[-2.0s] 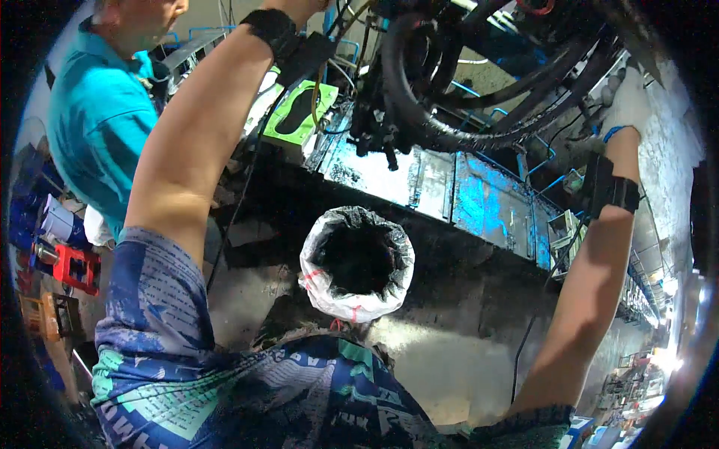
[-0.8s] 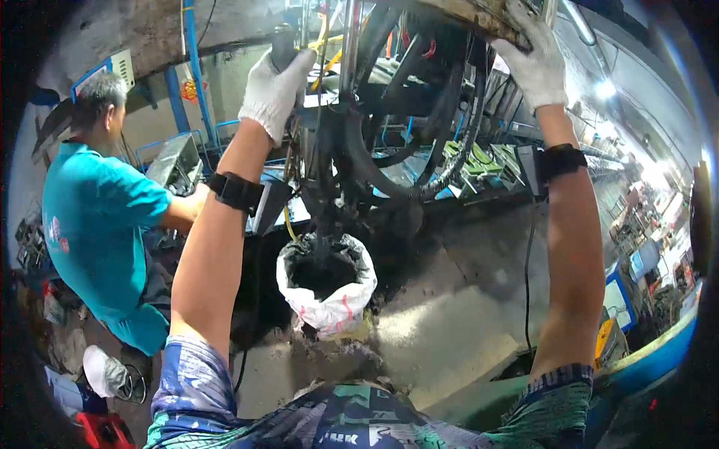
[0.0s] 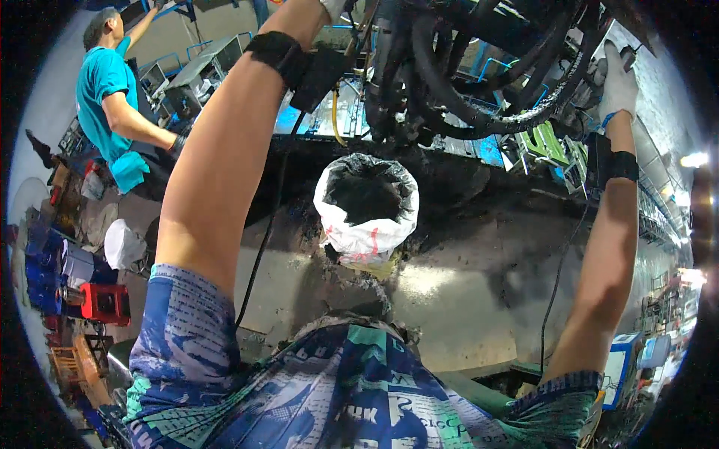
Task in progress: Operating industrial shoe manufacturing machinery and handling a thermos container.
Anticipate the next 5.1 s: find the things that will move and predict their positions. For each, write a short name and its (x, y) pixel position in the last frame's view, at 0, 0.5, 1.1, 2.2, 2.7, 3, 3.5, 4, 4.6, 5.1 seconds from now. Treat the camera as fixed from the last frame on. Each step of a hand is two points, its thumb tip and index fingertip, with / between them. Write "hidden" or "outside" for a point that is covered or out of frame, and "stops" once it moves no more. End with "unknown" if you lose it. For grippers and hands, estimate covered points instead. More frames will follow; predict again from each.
machine pouring head with control panel and hoses: (477, 22) (470, 38) (471, 23) (481, 10) outside outside (506, 3) (504, 6) (502, 1) (495, 2)
right hand: (606, 43)/(601, 62) (599, 37)/(594, 50) (626, 64)/(627, 54) (592, 37)/(592, 59) (608, 56)/(608, 59) (612, 63)/(609, 67) (635, 89)/(645, 85) unknown

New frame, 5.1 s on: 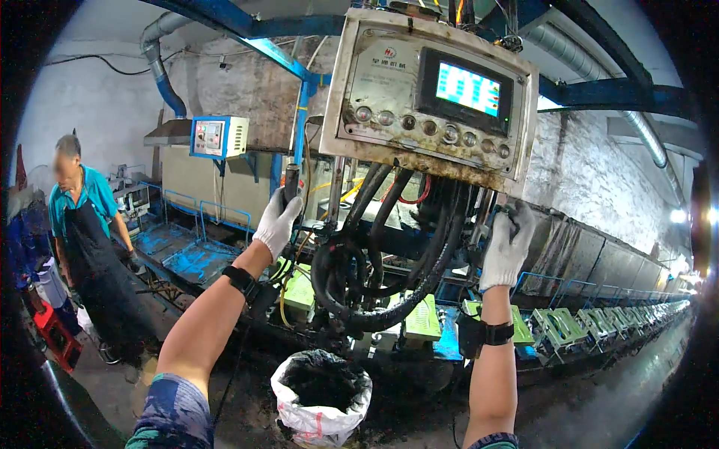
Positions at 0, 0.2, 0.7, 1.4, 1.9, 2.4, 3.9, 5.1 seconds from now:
machine pouring head with control panel and hoses: (399, 207) (397, 208) (395, 204) (184, 233) hidden hidden hidden hidden
left hand: (299, 200)/(298, 192) (289, 208)/(287, 192) (199, 312)/(201, 305) (160, 429)/(163, 432) (151, 431)/(155, 435) (125, 386)/(131, 395) (24, 213)/(23, 215) unknown
right hand: (506, 217)/(519, 206) (487, 224)/(491, 219) (478, 236)/(492, 226) (164, 350)/(166, 351) (224, 363)/(230, 367) (201, 333)/(203, 336) (88, 287)/(90, 291) (60, 269)/(62, 272)

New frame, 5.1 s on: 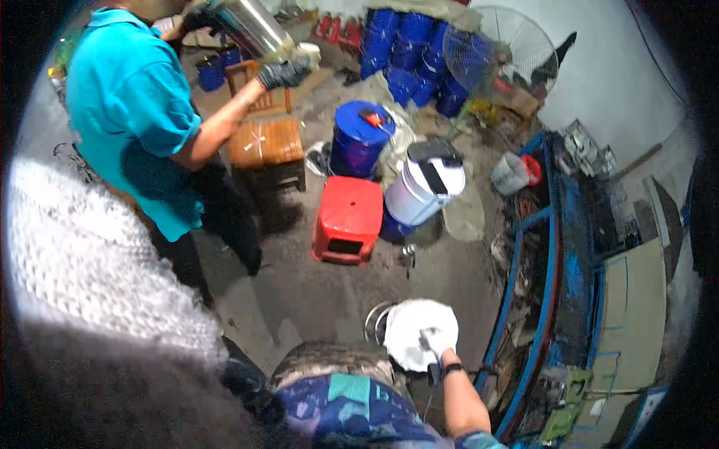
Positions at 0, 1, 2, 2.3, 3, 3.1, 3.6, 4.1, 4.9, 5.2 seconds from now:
left hand: (211, 335)/(201, 319) (334, 239)/(336, 249) (366, 298)/(362, 317) (372, 356)/(373, 364) (372, 324)/(369, 335) (343, 306)/(347, 316) (341, 321)/(336, 328) (365, 325)/(359, 332) (364, 326)/(359, 333) (352, 326)/(348, 332)
right hand: (420, 333)/(420, 338) (427, 155)/(440, 148) (410, 223)/(416, 226) (412, 245)/(414, 248) (381, 232)/(388, 234) (369, 236)/(376, 236) (370, 261)/(374, 258) (396, 267)/(398, 263) (395, 269)/(398, 265) (387, 270)/(390, 265)

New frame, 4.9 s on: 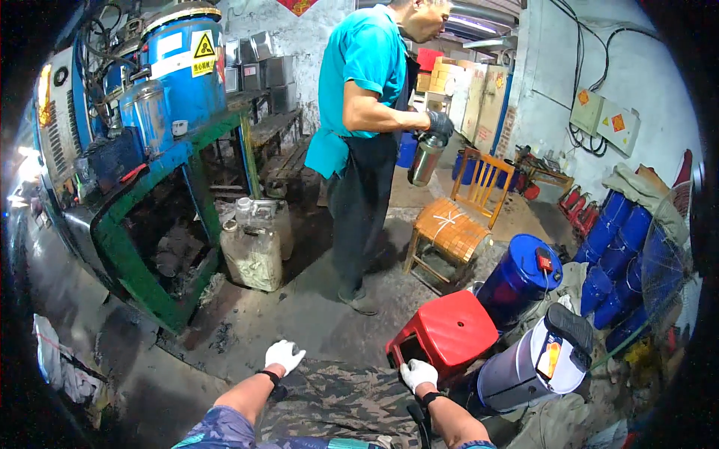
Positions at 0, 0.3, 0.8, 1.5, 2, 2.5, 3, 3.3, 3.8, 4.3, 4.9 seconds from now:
small steel thermos bottle: (448, 408) (448, 408) (448, 408) (448, 408) (448, 408) (448, 408) (455, 417) (444, 419) (452, 399) (432, 365) (401, 371)
steel thermos cup lid: (455, 407) (455, 407) (455, 407) (455, 407) (455, 407) (455, 407) (463, 414) (455, 414) (468, 394) (459, 361) (411, 350)
left hand: (304, 353)/(294, 352) (301, 344)/(292, 346) (301, 341)/(293, 343) (309, 336)/(300, 337) (313, 337)/(307, 336) (305, 365)/(297, 364) (302, 361)/(294, 361) (290, 353)/(285, 353) (366, 338)/(364, 327) (415, 383)/(431, 334) (407, 374)/(407, 338)
right hand: (402, 365)/(410, 370) (396, 356)/(404, 361) (396, 352)/(404, 358) (425, 339)/(426, 341) (456, 407)/(464, 414) (465, 417)/(458, 419) (458, 414)/(454, 415) (453, 416)/(451, 416) (474, 405)/(470, 406) (473, 371)/(464, 365) (401, 389)/(422, 360)

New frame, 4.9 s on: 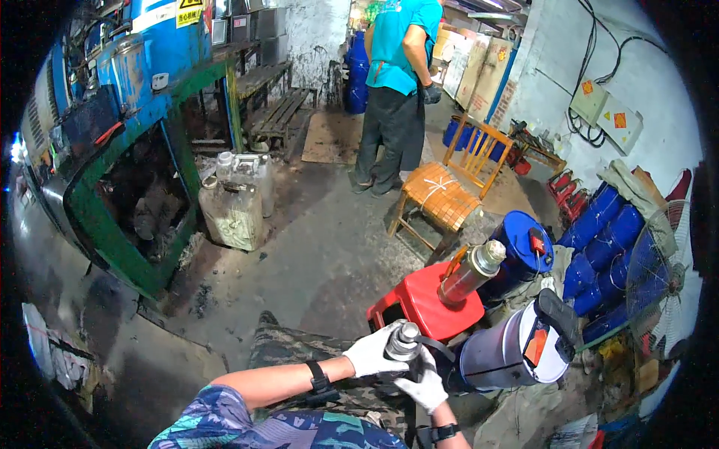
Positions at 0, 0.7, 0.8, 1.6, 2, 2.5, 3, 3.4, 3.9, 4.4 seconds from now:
small steel thermos bottle: (397, 358) (483, 385) (477, 388) (409, 363) (395, 353) (390, 356) (375, 351) (349, 347) (367, 315) (385, 295)
steel thermos cup lid: (407, 336) (472, 356) (464, 357) (399, 345) (387, 337) (382, 343) (364, 336) (343, 336) (326, 281) (311, 304)
left hand: (408, 368)/(407, 327) (400, 369)/(417, 364) (398, 364)/(413, 358) (381, 359)/(393, 337) (376, 352)/(368, 318) (361, 353)/(375, 320) (353, 341)/(362, 315) (354, 334)/(361, 319) (339, 307)/(346, 269) (336, 330)/(342, 291)
right hand: (399, 381)/(420, 348) (382, 390)/(380, 361) (381, 389)/(381, 359) (376, 375)/(380, 337) (365, 359)/(378, 329) (364, 359)/(376, 323) (362, 360)/(374, 324) (355, 352)/(370, 319) (370, 328)/(391, 296) (389, 310)/(387, 271)

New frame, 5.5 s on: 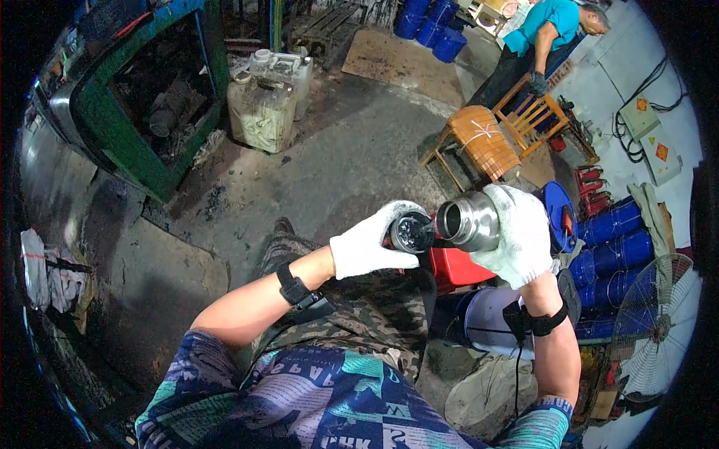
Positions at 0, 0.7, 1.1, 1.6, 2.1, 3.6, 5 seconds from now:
small steel thermos bottle: (481, 222) (519, 217) (498, 261) (457, 290) (460, 294) (521, 252) (526, 247)
steel thermos cup lid: (411, 232) (424, 239) (473, 285) (537, 346) hidden (455, 264) (456, 266)
left hand: (416, 266)/(420, 215) (425, 275)/(432, 215) (461, 349)/(496, 260) (493, 428)/(574, 330) (473, 444)/(567, 355) (449, 311)/(465, 238) (449, 313)/(462, 238)
right hand: (480, 245)/(489, 192) (505, 227)/(530, 193) (482, 269)/(508, 251) (448, 295)/(472, 274) (446, 303)/(471, 284) (510, 271)/(540, 217) (525, 265)/(547, 211)

